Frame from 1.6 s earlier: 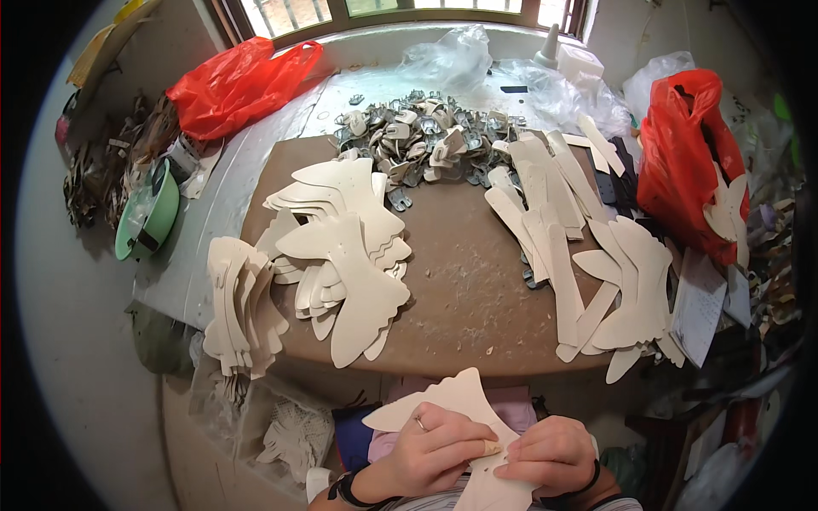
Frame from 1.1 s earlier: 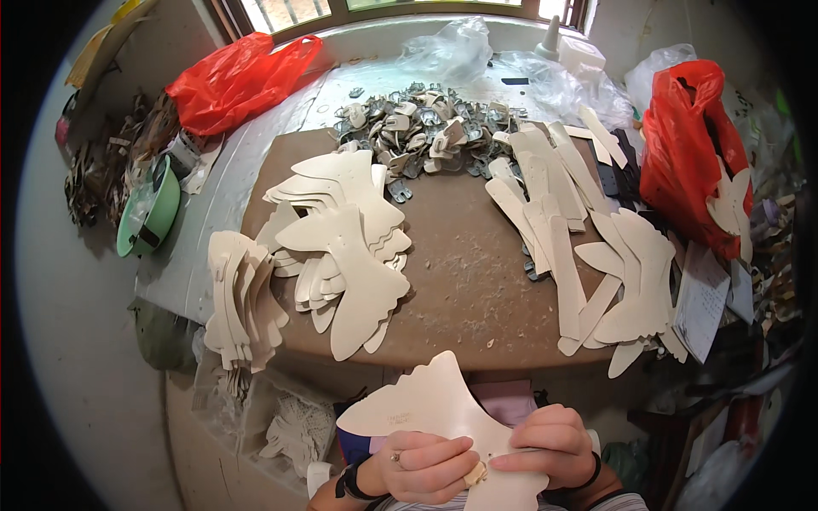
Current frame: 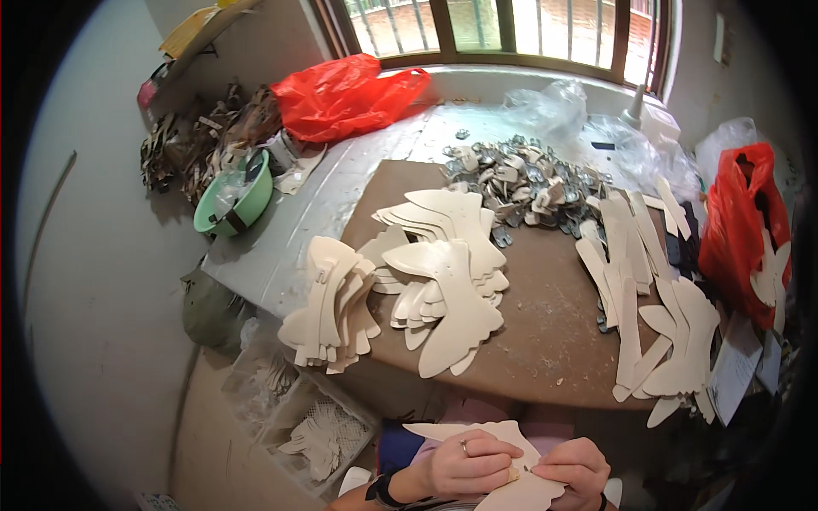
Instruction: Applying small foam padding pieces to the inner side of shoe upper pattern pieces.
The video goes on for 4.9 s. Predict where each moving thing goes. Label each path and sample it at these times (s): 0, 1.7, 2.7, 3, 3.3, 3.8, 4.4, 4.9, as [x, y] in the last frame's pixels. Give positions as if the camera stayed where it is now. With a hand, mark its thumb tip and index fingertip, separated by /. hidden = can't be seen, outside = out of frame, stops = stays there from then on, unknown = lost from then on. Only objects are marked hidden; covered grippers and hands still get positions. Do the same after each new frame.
cream wing-shaped shoe upper with strap: [518, 466] [370, 292] [266, 396] hidden hidden hidden hidden hidden
stack of cream shoe uppers with straps: [329, 304] [358, 295] [270, 409] [292, 433] [324, 430] stops
left hand: [502, 476]/[513, 468] [372, 314]/[367, 291] [275, 408]/[268, 394] [276, 408]/[261, 404] [367, 416]/[368, 399] [419, 453]/[416, 449] [427, 432]/[423, 426] [426, 445]/[424, 434]
right hand: [527, 480]/[540, 465] [515, 421]/[513, 419] [489, 408]/[484, 405] [470, 417]/[465, 411] [518, 437]/[516, 429] outside outside outside

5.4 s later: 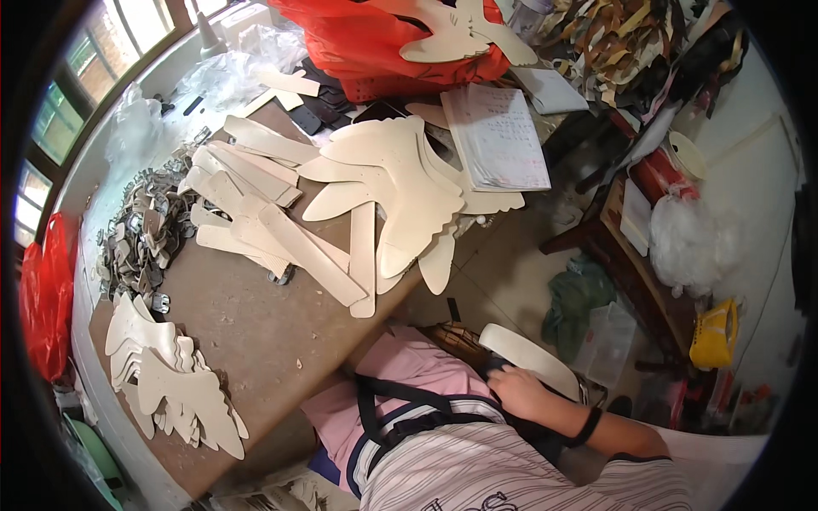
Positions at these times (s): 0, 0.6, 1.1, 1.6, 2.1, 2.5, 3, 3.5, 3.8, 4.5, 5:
handful of metal and cream buckles: hidden hidden hidden hidden hidden [142, 248] [169, 213] [182, 260] [220, 297] [209, 312] [209, 312]
cream strap: [313, 255] [313, 255] [313, 255] [313, 255] [313, 255] [313, 255] hidden hidden hidden [295, 244] [278, 408]
left hand: [345, 470]/[335, 460] [355, 486]/[345, 475] [345, 496]/[336, 484] [338, 502]/[335, 489] outside/[426, 497] [273, 454]/[259, 443] [270, 394]/[265, 386] [234, 401]/[223, 397] [235, 392]/[221, 388] [285, 368]/[271, 358] [263, 402]/[259, 391]
right hand: [502, 398]/[491, 389] [559, 480]/[547, 467] [517, 382]/[514, 369] [496, 379]/[492, 356] [501, 375]/[504, 368] [348, 397]/[335, 392] [186, 247]/[150, 203] [199, 255]/[181, 250] [229, 284]/[216, 280] [322, 239]/[315, 226] [274, 320]/[259, 316]

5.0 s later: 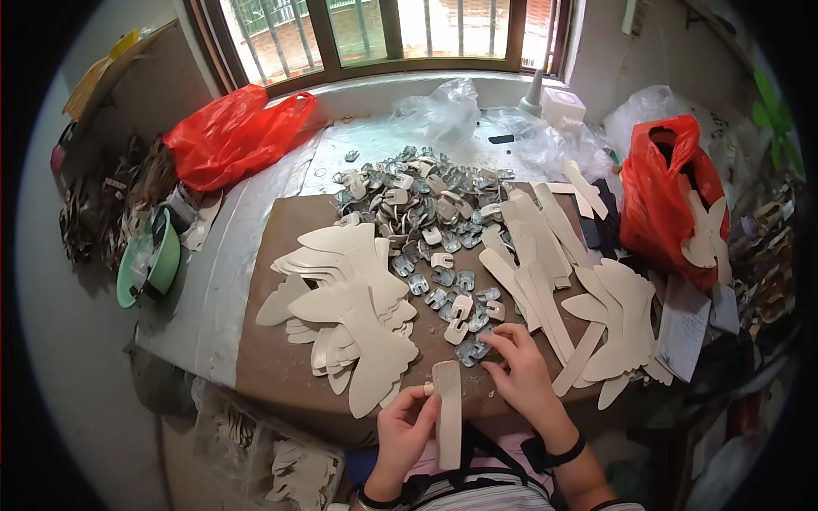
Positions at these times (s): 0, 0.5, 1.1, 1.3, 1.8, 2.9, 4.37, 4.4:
cream strap: [447, 411] [482, 406] [481, 419] [477, 422] [485, 444] [492, 461] [488, 440] [488, 440]
cream-faced metal buckle: [482, 350] [489, 412] [491, 422] [485, 426] [491, 442] [498, 461] [460, 458] [460, 458]
left hand: [439, 400]/[440, 389] [470, 423]/[472, 409] [470, 434]/[470, 421] [471, 439]/[465, 426] [478, 459]/[468, 447] [478, 477]/[474, 454] [446, 449]/[459, 443] [446, 448]/[459, 444]
right hand: [500, 354]/[495, 345] [491, 419]/[491, 405] [492, 425]/[492, 410] [488, 429]/[487, 405] [484, 455]/[486, 438] [493, 467]/[499, 452] [468, 459]/[477, 449] [468, 459]/[476, 449]

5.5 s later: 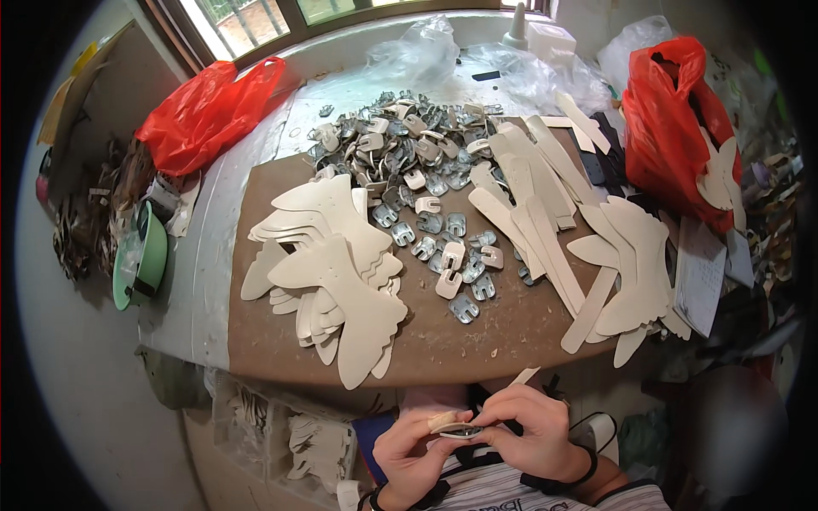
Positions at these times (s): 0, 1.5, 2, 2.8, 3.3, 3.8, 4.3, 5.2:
cream strap: [486, 411] [450, 405] [457, 428] [463, 419] [465, 438] [470, 416] [421, 380] [398, 365]
cream-faced metal buckle: [460, 432] [485, 452] [490, 440] [482, 441] [485, 433] [500, 401] [427, 342] [412, 332]
cream wing-shaped shoe upper: [353, 294] [353, 294] [353, 294] [353, 294] [345, 287] [345, 284] [329, 275] [346, 291]
few cream wing-shaped shoe uppers: hidden hidden hidden hidden [367, 310] [368, 305] [345, 278] [368, 276]
left hand: [467, 438]/[463, 422] [474, 440]/[458, 426] [427, 393]/[409, 377] [454, 415]/[450, 404] [372, 309]/[330, 292] [365, 321]/[322, 297] [366, 322]/[334, 297] [360, 297]/[347, 298]
right hand: [471, 433]/[479, 421] [493, 432]/[485, 443] [483, 436]/[485, 436] [493, 429]/[481, 439] [479, 435]/[479, 429] [495, 414]/[502, 399] [432, 351]/[425, 338] [410, 333]/[399, 322]

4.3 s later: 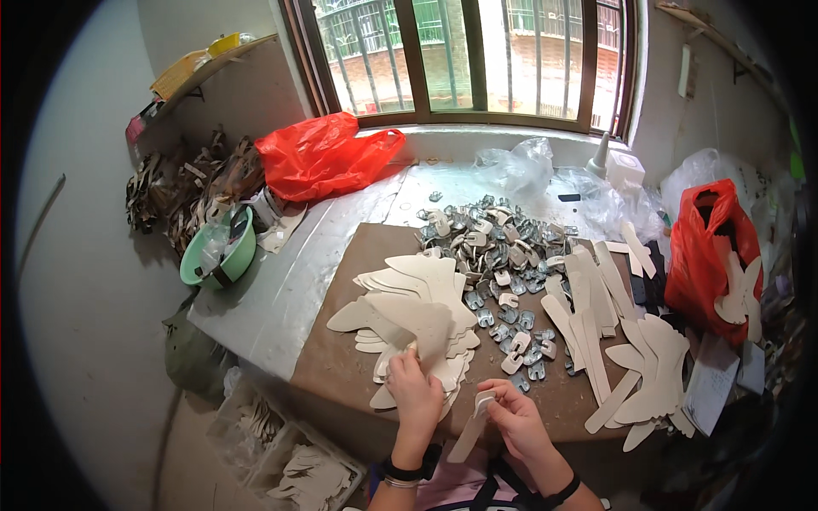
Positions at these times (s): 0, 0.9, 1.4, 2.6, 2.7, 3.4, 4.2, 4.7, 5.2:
cream strap: [470, 429] [451, 415] [442, 423] [516, 423] [516, 423] [524, 427] hidden hidden hidden
cream-faced metal buckle: [484, 401] [472, 392] [452, 397] [535, 452] [535, 452] [526, 447] hidden hidden hidden
cream wing-shaped shoe upper: [415, 332] [424, 349] [360, 369] [512, 470] [511, 470] [506, 469] [504, 477] [494, 469] [511, 485]
few cream wing-shaped shoe uppers: [428, 339] [448, 341] [442, 352] stops
left hand: [432, 378]/[414, 351] [436, 356]/[422, 355] [350, 379]/[359, 374] [513, 458]/[513, 452] [514, 457]/[513, 452] [515, 467]/[515, 456] [491, 483]/[509, 466] [489, 500]/[494, 491] [496, 497]/[496, 487]
right hand: [487, 408]/[484, 398] [472, 392]/[465, 382] [457, 403]/[449, 394] [538, 453]/[539, 441] [538, 452]/[538, 441] [528, 460]/[529, 436] [521, 496]/[520, 490] [522, 498]/[519, 486] [529, 500]/[529, 487]

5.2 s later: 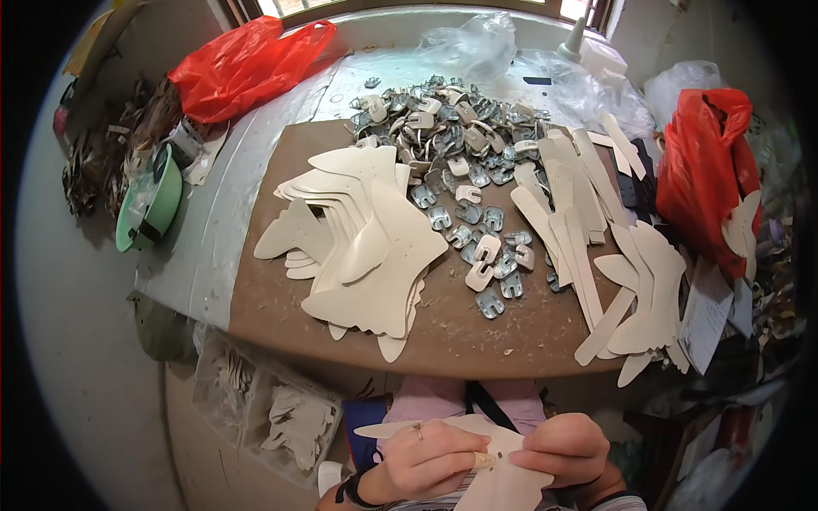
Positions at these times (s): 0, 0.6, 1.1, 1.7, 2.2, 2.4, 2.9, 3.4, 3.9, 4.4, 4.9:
cream strap: hidden hidden hidden hidden [259, 292] [255, 316] stops
cream wing-shaped shoe upper: [492, 454] [483, 449] [482, 468] [251, 300] [263, 281] [260, 295] stops
cream-faced metal buckle: [489, 303] [489, 303] [489, 303] [485, 301] hidden hidden hidden [535, 381] [541, 372] [642, 230] [565, 363]
cream strap: [582, 276] [582, 276] [582, 276] [582, 276] [580, 276] [573, 273] [528, 325] [507, 347] [533, 381] [624, 123] [624, 123]
cream strap: hidden hidden hidden [577, 274] [577, 267] [570, 263] [545, 289] [565, 297] [565, 297] [544, 299] [559, 371]
left hand: [475, 462]/[473, 452] [467, 470]/[473, 457] [468, 466]/[470, 456] [241, 307]/[238, 318] [251, 277]/[221, 270] [336, 306]/[311, 281] [517, 321]/[502, 288] [498, 343]/[495, 330] [517, 377]/[518, 354] [542, 294]/[520, 260] [532, 375]/[533, 350]
right hand: [515, 466]/[514, 454] [502, 477]/[502, 455] [491, 456]/[488, 449] [480, 316]/[490, 289] [583, 282]/[588, 275] [570, 285]/[575, 280] [524, 337]/[531, 338] [530, 390]/[537, 376] [545, 383]/[550, 371] [644, 241]/[645, 235] [564, 370]/[572, 347]

